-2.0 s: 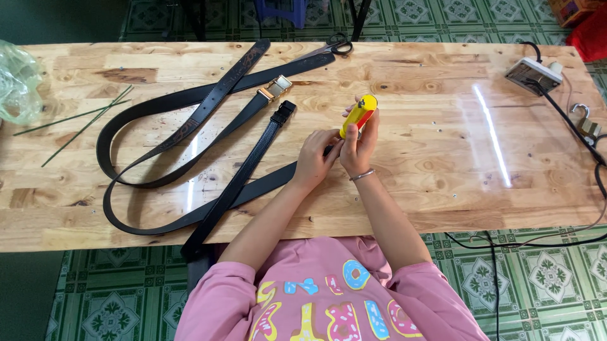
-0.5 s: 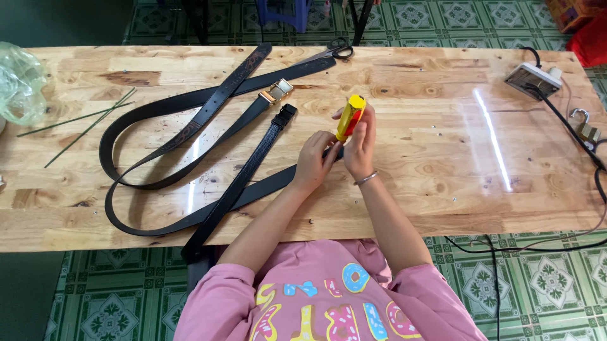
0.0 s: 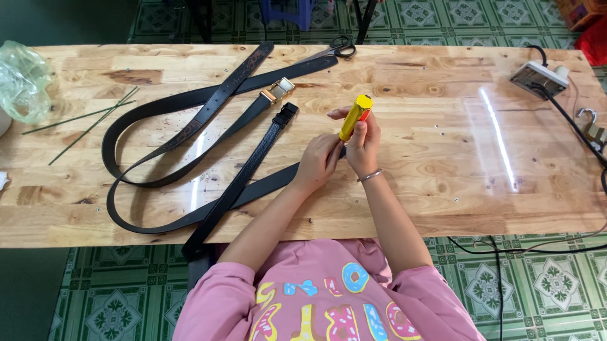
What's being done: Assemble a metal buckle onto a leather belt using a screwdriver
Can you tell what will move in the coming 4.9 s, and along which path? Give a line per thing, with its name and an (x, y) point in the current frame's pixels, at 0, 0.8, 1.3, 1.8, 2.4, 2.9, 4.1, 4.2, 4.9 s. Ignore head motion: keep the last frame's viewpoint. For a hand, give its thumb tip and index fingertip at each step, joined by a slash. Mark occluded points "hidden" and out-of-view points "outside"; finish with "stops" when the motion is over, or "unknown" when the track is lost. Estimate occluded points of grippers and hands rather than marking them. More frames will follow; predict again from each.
dark metal pin buckle: hidden (357, 138) (357, 137) (357, 135) (354, 144) (351, 145) (343, 147) (343, 146) (337, 145)
left hand: (341, 142)/(346, 138) (341, 143)/(342, 139) (339, 145)/(345, 139) (341, 140)/(342, 135) (343, 141)/(342, 139) (345, 148)/(338, 146) (332, 156)/(333, 152) stops
right hand: (364, 125)/(340, 111) (338, 122)/(357, 102) (333, 118)/(352, 106) (339, 119)/(370, 98) (355, 121)/(343, 106) (362, 116)/(351, 94) (358, 99)/(366, 91) (365, 101)/(360, 87) (343, 101)/(363, 107)

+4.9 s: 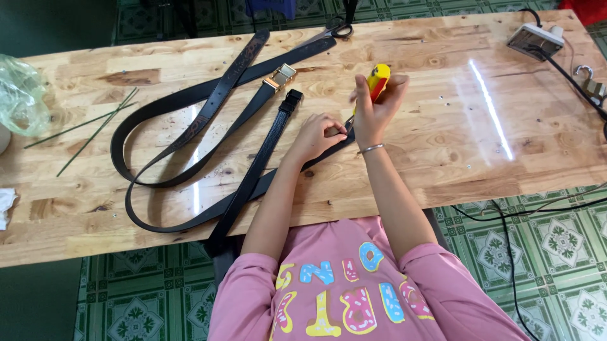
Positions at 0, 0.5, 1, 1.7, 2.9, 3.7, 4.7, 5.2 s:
yellow and red screwdriver: (375, 87) (381, 90) (375, 91) (374, 92) (374, 95) (414, 91) (409, 93) (408, 94)
dark metal pin buckle: (350, 125) (352, 124) (353, 123) (349, 124) (357, 126) (365, 121) stops
right hand: (359, 76)/(380, 80) (355, 79)/(389, 86) (391, 81)/(392, 74) (358, 90)/(380, 77) (361, 98)/(392, 77) (432, 75)/(425, 76) (426, 78)/(416, 82) (426, 78)/(416, 81)

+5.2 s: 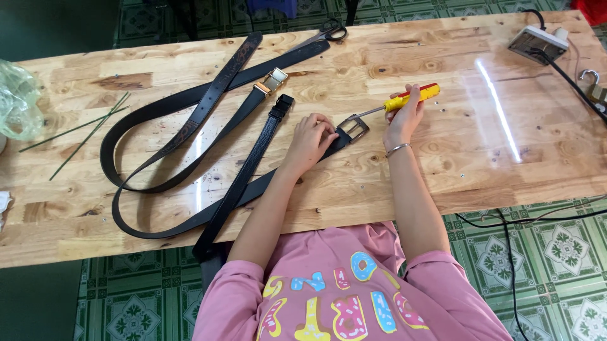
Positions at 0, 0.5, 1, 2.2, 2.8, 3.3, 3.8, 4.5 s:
yellow and red screwdriver: (399, 101) (399, 103) (392, 106) (360, 125) (379, 120) (380, 120) (388, 119) (378, 123)
dark metal pin buckle: (354, 127) (355, 127) (355, 127) (349, 130) (357, 122) (355, 120) (364, 117) (353, 123)
small dark leather tab: (342, 137) (341, 137) (341, 137) (335, 140) (355, 121) (354, 119) (364, 117) (354, 120)
left hand: (338, 136)/(331, 135) (315, 112)/(309, 114) (312, 109)/(314, 111) (342, 151)/(332, 133) (345, 126)/(336, 120) (342, 124)/(341, 121) (316, 111)/(319, 101) (350, 124)/(352, 116)
right hand: (417, 85)/(408, 88) (414, 85)/(403, 87) (400, 85)/(390, 90) (348, 136)/(358, 128) (359, 122)/(369, 117) (358, 121)/(367, 115) (368, 119)/(379, 114) (358, 123)/(368, 116)

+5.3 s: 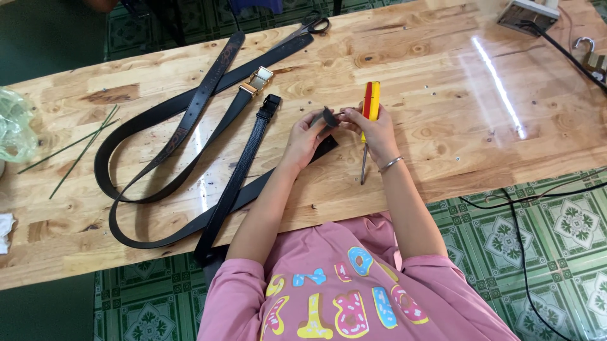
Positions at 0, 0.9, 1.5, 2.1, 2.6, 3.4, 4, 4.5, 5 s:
yellow and red screwdriver: (369, 111) (354, 121) (371, 110) (393, 106) (398, 91) (360, 99) (351, 104) (353, 105) (357, 102)
dark metal pin buckle: (329, 118) (325, 110) (325, 110) (335, 119) (328, 117) (329, 131) (322, 122) (319, 120) (324, 113)
small dark leather tab: (325, 117) (322, 119) (344, 108) (366, 96) (375, 88) (332, 110) (321, 112) (321, 118) (316, 114)
left hand: (331, 116)/(331, 109) (325, 114)/(322, 110) (330, 119)/(327, 118) (329, 120)/(326, 119) (316, 113)/(315, 110) (325, 118)/(323, 114) (320, 116)/(320, 113) (318, 117)/(316, 117) (328, 117)/(316, 111)
right hand: (344, 109)/(357, 107) (324, 139)/(342, 120) (347, 111)/(362, 109) (370, 98)/(386, 98) (371, 89)/(388, 86) (336, 108)/(352, 96) (330, 118)/(341, 104) (333, 113)/(343, 107) (334, 107)/(345, 100)

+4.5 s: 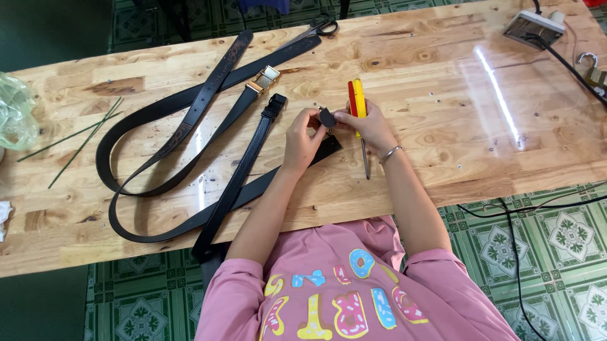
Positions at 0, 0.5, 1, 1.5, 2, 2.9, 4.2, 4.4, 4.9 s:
yellow and red screwdriver: (358, 107) (362, 105) (363, 104) (365, 103) (365, 105) (367, 102) stops
dark metal pin buckle: (324, 120) (330, 114) (328, 107) (332, 99) (334, 110) (335, 108) (342, 105) stops
small dark leather tab: (326, 118) (322, 114) (316, 111) (320, 110) (317, 113) (318, 114) (322, 114) stops
left hand: (324, 118)/(322, 117) (334, 118)/(322, 112) (316, 105)/(313, 113) (318, 107)/(316, 112) (319, 109)/(316, 110) (319, 113)/(316, 102) (315, 120)/(320, 107) (314, 119)/(319, 106) (319, 116)/(318, 106)
right hand: (338, 114)/(349, 109) (339, 109)/(351, 102) (340, 107)/(353, 101) (342, 106)/(353, 101) (343, 109)/(352, 102) (337, 106)/(354, 98) (347, 103)/(361, 97) stops

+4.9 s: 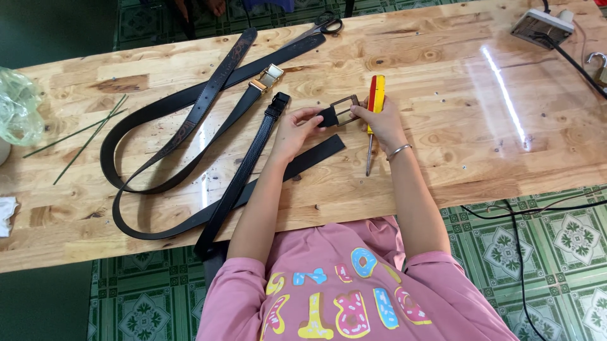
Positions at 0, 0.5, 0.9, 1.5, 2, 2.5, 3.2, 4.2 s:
yellow and red screwdriver: (375, 103) (361, 109) (347, 116) (358, 109) (350, 116) (350, 117) (354, 113) (369, 97)
dark metal pin buckle: (346, 110) (345, 114) (339, 122) (349, 120) (341, 127) (342, 127) (345, 127) (355, 128)
small dark leather tab: (327, 117) (331, 121) (333, 121) (341, 124) (333, 135) (335, 135) (341, 133) (342, 135)
left hand: (323, 116)/(321, 106) (326, 118)/(326, 111) (327, 115)/(330, 109) (339, 149)/(329, 142) (327, 136)/(327, 131) (330, 138)/(326, 135) (336, 135)/(335, 128) (336, 135)/(339, 125)
right hand: (348, 107)/(364, 102) (333, 128)/(344, 105) (338, 132)/(340, 120) (348, 126)/(349, 112) (338, 134)/(339, 120) (339, 134)/(341, 120) (343, 133)/(343, 118) (348, 110)/(357, 96)

